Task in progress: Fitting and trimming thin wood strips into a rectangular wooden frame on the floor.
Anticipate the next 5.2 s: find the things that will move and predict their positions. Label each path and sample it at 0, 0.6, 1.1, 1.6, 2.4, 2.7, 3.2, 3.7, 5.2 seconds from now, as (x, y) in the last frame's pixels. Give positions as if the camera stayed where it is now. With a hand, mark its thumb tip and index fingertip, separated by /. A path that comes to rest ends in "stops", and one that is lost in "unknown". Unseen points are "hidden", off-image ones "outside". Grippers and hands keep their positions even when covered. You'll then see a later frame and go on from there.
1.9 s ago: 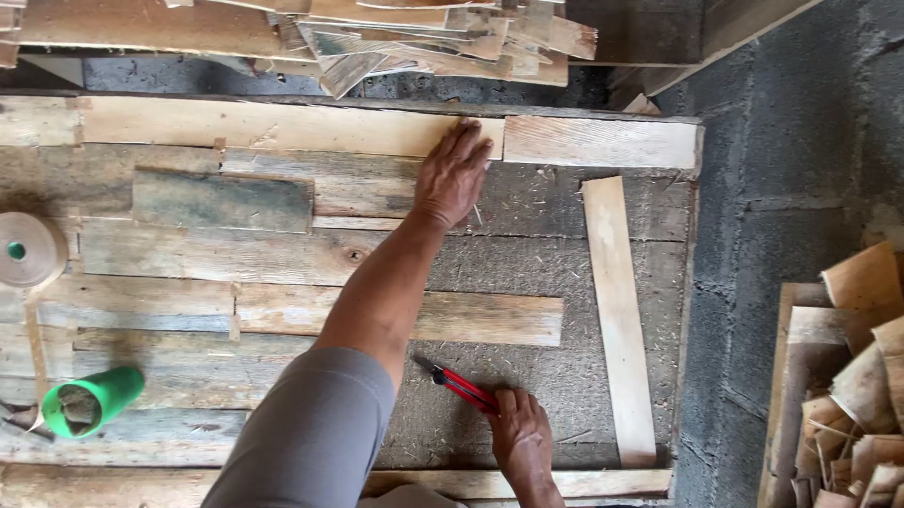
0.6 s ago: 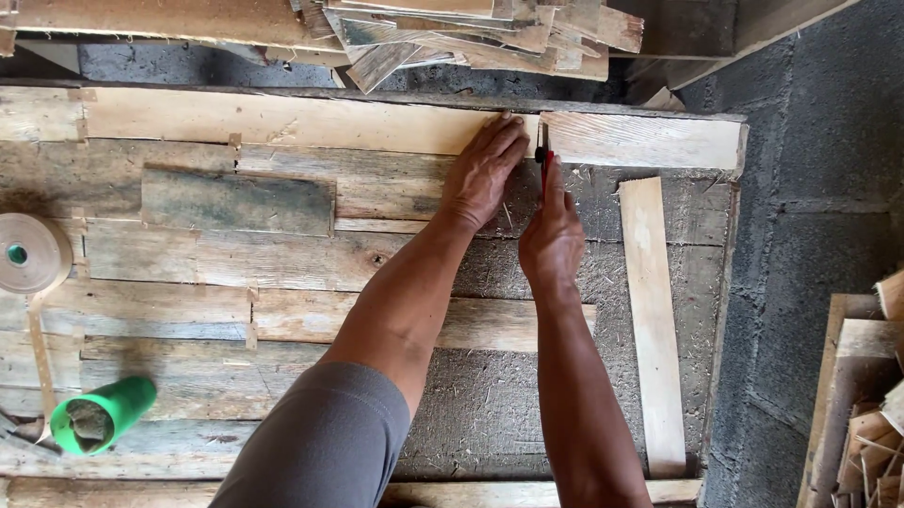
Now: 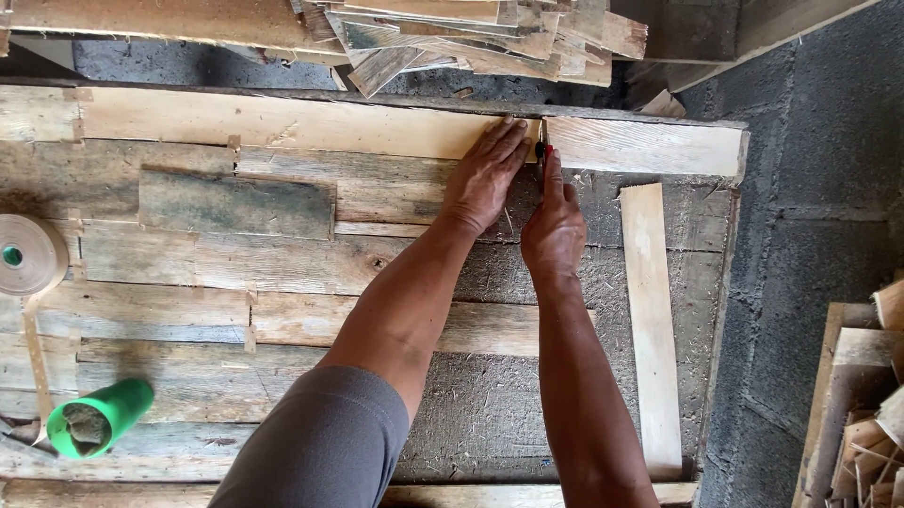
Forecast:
red utility knife: (545, 167) (545, 154) (553, 201) (581, 133) (564, 205) (517, 363) (552, 240) (540, 158) (535, 172)
short whitish wood strip: (643, 147) (643, 147) (643, 147) (643, 140) (659, 173) (597, 275) (548, 313) stops
right hand: (549, 201)/(559, 148) (559, 205)/(557, 148) (565, 228)/(568, 185) (527, 168)/(581, 151) (582, 202)/(584, 198) (518, 352)/(524, 342) (550, 261)/(578, 229) (545, 180)/(553, 141) (542, 197)/(541, 152)

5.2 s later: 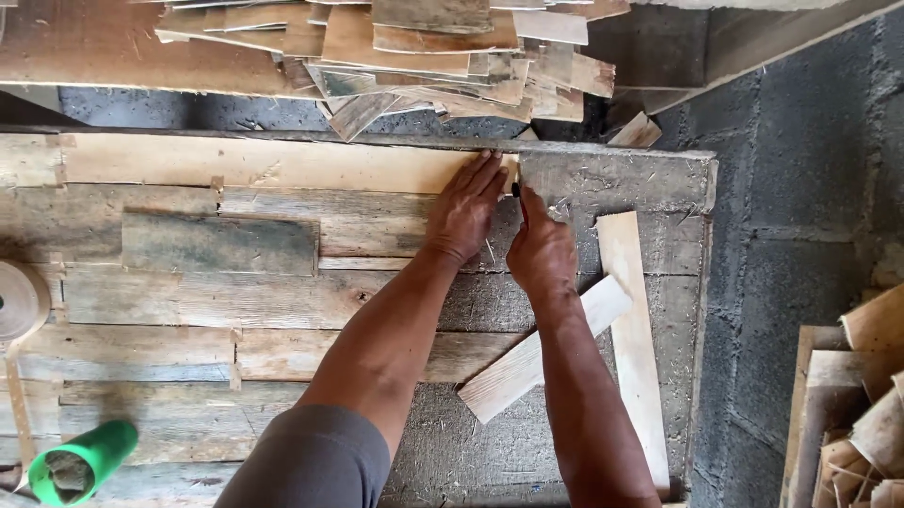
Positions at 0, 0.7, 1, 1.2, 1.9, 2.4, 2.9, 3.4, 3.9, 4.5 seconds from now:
red utility knife: (520, 202) (514, 196) (516, 185) (525, 206) (516, 195) (510, 187) (524, 208) (514, 194) (514, 186) (500, 394)
right hand: (528, 226)/(525, 183) (520, 207)/(526, 178) (522, 199)/(525, 170) (534, 219)/(529, 178) (525, 208)/(526, 176) (522, 201)/(523, 174) (527, 229)/(526, 187) (522, 208)/(526, 176) (524, 198)/(519, 172) (512, 391)/(504, 397)

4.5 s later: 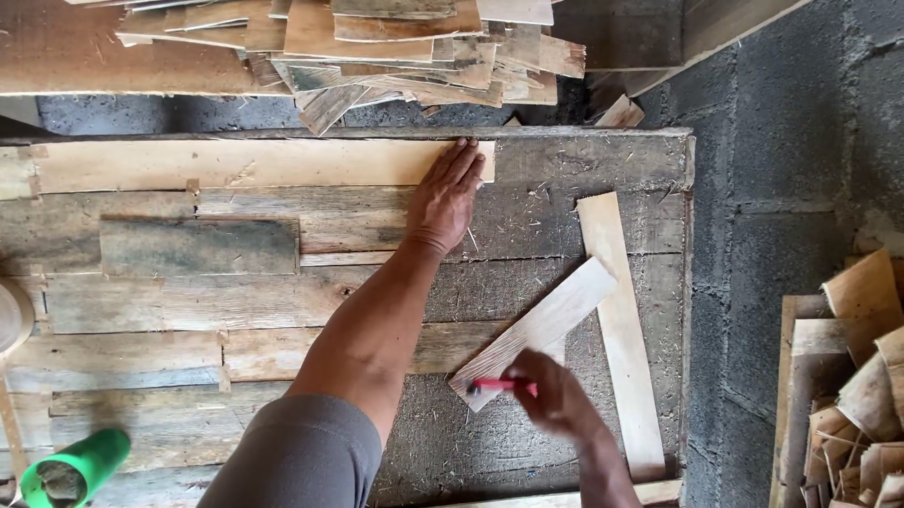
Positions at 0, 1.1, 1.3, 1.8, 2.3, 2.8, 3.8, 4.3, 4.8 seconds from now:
red utility knife: (500, 385) (484, 412) stops
short whitish wood strip: (534, 333) (534, 332) (536, 331) (579, 190) (591, 173) (592, 165) (585, 159) (584, 153) (583, 151)
right hand: (513, 382)/(505, 388) (499, 368)/(474, 335) (501, 363)/(471, 349) (529, 210)/(523, 185) (544, 199)/(538, 155) (551, 174)/(533, 143) (536, 170)/(534, 141) (576, 181)/(639, 145) (574, 179)/(638, 143)

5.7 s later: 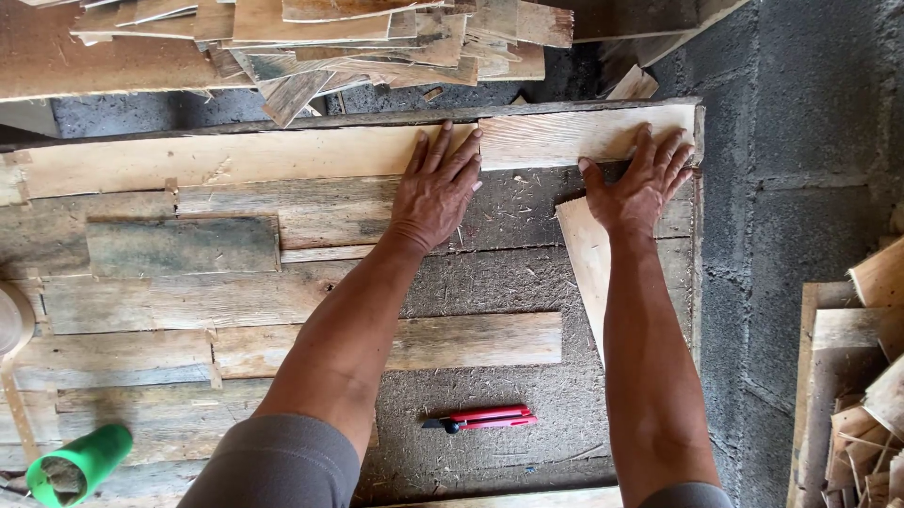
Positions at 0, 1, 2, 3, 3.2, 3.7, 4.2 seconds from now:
short whitish wood strip: (588, 137) (600, 114) stops
long pale tan wood strip: (602, 325) (602, 325) (634, 340) (692, 307) (693, 307) (711, 304) (709, 300)
left hand: (471, 183)/(479, 153) (476, 179)/(478, 148) (544, 157)/(533, 124) (601, 196)/(617, 149) (600, 196)/(618, 149) (594, 195)/(621, 141) (598, 185)/(622, 134)
right hand: (577, 165)/(652, 122) (573, 165)/(648, 125) (600, 389)/(624, 367) (626, 345)/(647, 330) (624, 346)/(648, 328) (626, 337)/(658, 324) (622, 331)/(657, 317)

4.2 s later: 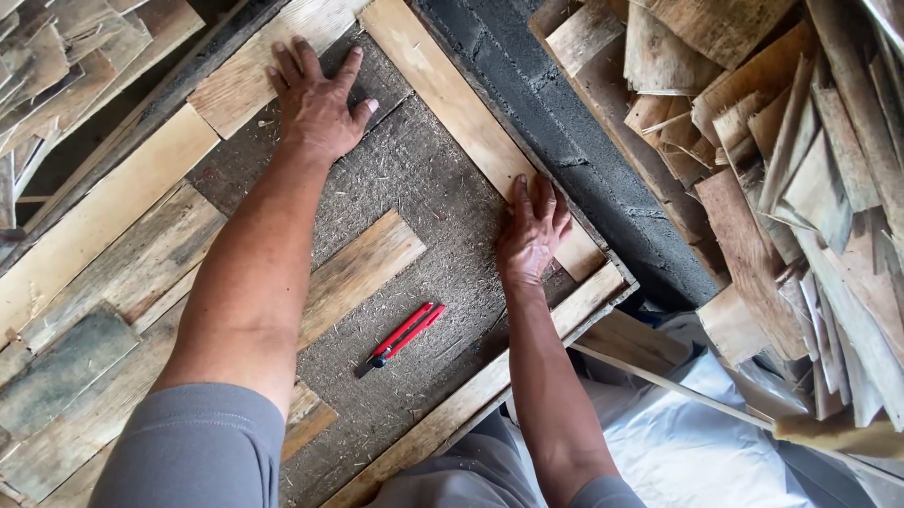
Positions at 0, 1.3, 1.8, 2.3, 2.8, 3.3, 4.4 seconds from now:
left hand: (373, 103)/(354, 43) (414, 93)/(386, 11) (429, 85)/(388, 2) (433, 86)/outside (468, 166)/(481, 153) (506, 214)/(500, 179) (515, 244)/(508, 178)
right hand: (508, 209)/(520, 175) (508, 207)/(520, 177) (500, 198)/(519, 176) (502, 197)/(519, 176) (505, 192)/(521, 171) (531, 229)/(536, 200) (552, 306)/(591, 276)

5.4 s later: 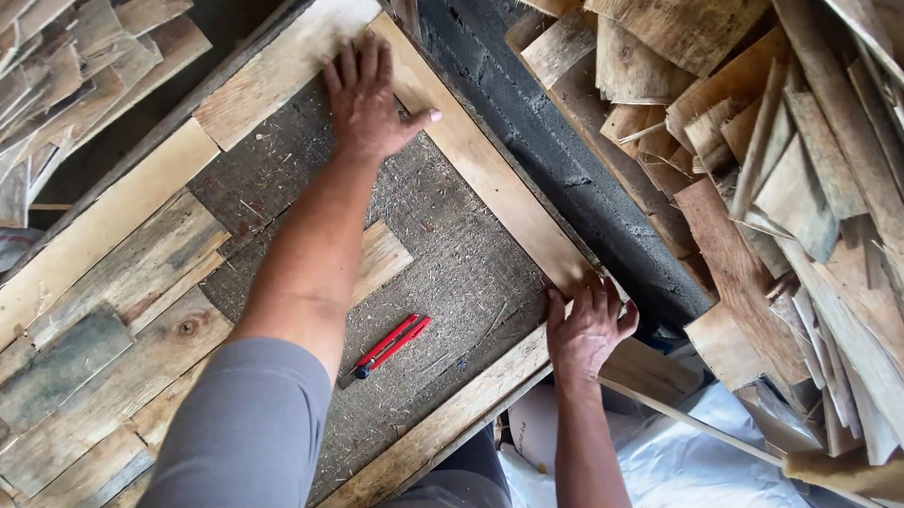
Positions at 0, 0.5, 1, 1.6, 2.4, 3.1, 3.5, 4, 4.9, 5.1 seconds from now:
left hand: (440, 114)/(378, 37) (426, 114)/(369, 28) (424, 107)/(371, 25) (424, 110)/(371, 27) (422, 107)/(368, 29) (421, 96)/(369, 28) (420, 99)/(402, 56) (537, 231)/(520, 181) (542, 251)/(521, 179) (540, 249)/(519, 178)
right hand: (554, 293)/(580, 285) (549, 285)/(589, 255) (551, 283)/(583, 254) (538, 278)/(572, 244) (528, 257)/(563, 223) (529, 258)/(563, 229) (527, 256)/(563, 225) (534, 255)/(568, 215) (575, 287)/(639, 277) (572, 287)/(638, 278)

